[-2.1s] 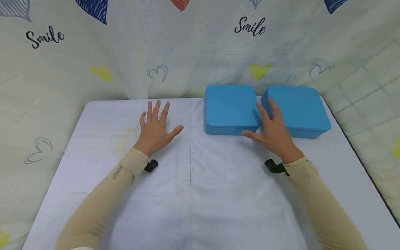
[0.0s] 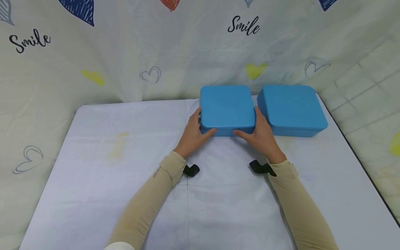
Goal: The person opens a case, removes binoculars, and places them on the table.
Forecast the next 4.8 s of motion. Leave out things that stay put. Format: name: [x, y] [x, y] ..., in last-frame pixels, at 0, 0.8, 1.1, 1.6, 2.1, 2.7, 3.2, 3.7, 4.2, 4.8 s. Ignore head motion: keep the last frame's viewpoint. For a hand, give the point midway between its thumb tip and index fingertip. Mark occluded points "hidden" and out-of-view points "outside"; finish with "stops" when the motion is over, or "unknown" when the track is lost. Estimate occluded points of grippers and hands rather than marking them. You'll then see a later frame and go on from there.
blue case base: [227, 133] [227, 133] [227, 134] [224, 137] [221, 141] [216, 147] [213, 152] [206, 157] [199, 161] [183, 166]
blue case lid: [227, 107] [228, 107] [227, 108] [225, 112] [221, 115] [216, 120] [213, 124] [206, 129] [198, 133] [182, 136]
left hand: [213, 117] [212, 118] [212, 119] [208, 122] [205, 127] [200, 132] [197, 137] [189, 143] [181, 146] [164, 151]

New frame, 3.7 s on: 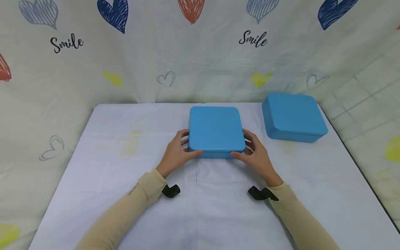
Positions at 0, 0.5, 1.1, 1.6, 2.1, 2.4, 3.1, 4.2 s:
blue case base: [216, 155] [209, 158] [194, 162] [182, 165] [173, 171] [169, 174] [162, 186] [154, 195]
blue case lid: [216, 128] [209, 132] [195, 134] [182, 138] [174, 143] [170, 146] [163, 156] [156, 163]
left hand: [201, 141] [193, 143] [178, 147] [164, 151] [155, 157] [151, 161] [143, 174] [131, 179]
right hand: [243, 141] [236, 145] [223, 149] [210, 152] [201, 157] [198, 161] [193, 172] [186, 179]

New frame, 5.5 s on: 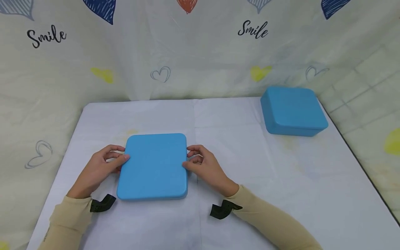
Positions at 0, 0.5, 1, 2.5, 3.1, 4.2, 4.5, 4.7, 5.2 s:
blue case lid: [154, 166] [155, 165] [154, 166] [154, 165] [153, 165] [155, 155] [155, 151] [155, 148] [157, 141]
left hand: [132, 153] [131, 153] [130, 155] [129, 155] [128, 153] [129, 143] [128, 141] [128, 139] [130, 134]
right hand: [190, 156] [190, 156] [190, 157] [190, 157] [190, 156] [191, 148] [192, 144] [192, 141] [194, 134]

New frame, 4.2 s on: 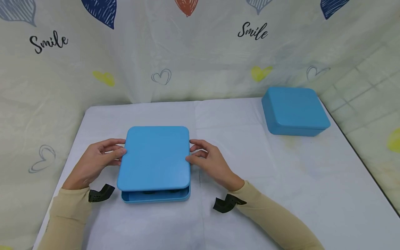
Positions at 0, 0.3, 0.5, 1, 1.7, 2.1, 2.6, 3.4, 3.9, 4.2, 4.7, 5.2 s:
blue case lid: [156, 158] [156, 154] [157, 150] [159, 143] [157, 136] [158, 131] [158, 128] [158, 126] [158, 126] [159, 125] [159, 123] [158, 118]
left hand: [130, 146] [130, 144] [130, 142] [132, 136] [131, 129] [132, 126] [132, 127] [132, 128] [134, 130] [135, 130] [137, 127] [136, 124]
right hand: [193, 149] [193, 146] [194, 143] [196, 136] [195, 128] [196, 124] [195, 121] [192, 120] [191, 121] [191, 122] [192, 120] [189, 116]

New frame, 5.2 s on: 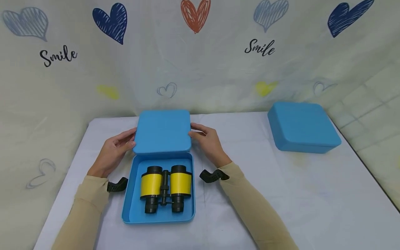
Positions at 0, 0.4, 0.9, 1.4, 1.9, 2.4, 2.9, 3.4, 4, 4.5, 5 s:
left hand: [140, 136] [146, 134] [148, 140] [149, 141] [144, 140] [138, 145] [136, 154] [137, 162] [138, 165] [136, 169] [135, 171]
right hand: [195, 128] [197, 126] [198, 131] [198, 134] [198, 136] [197, 138] [192, 149] [181, 167] [171, 181] [165, 190] [166, 196]

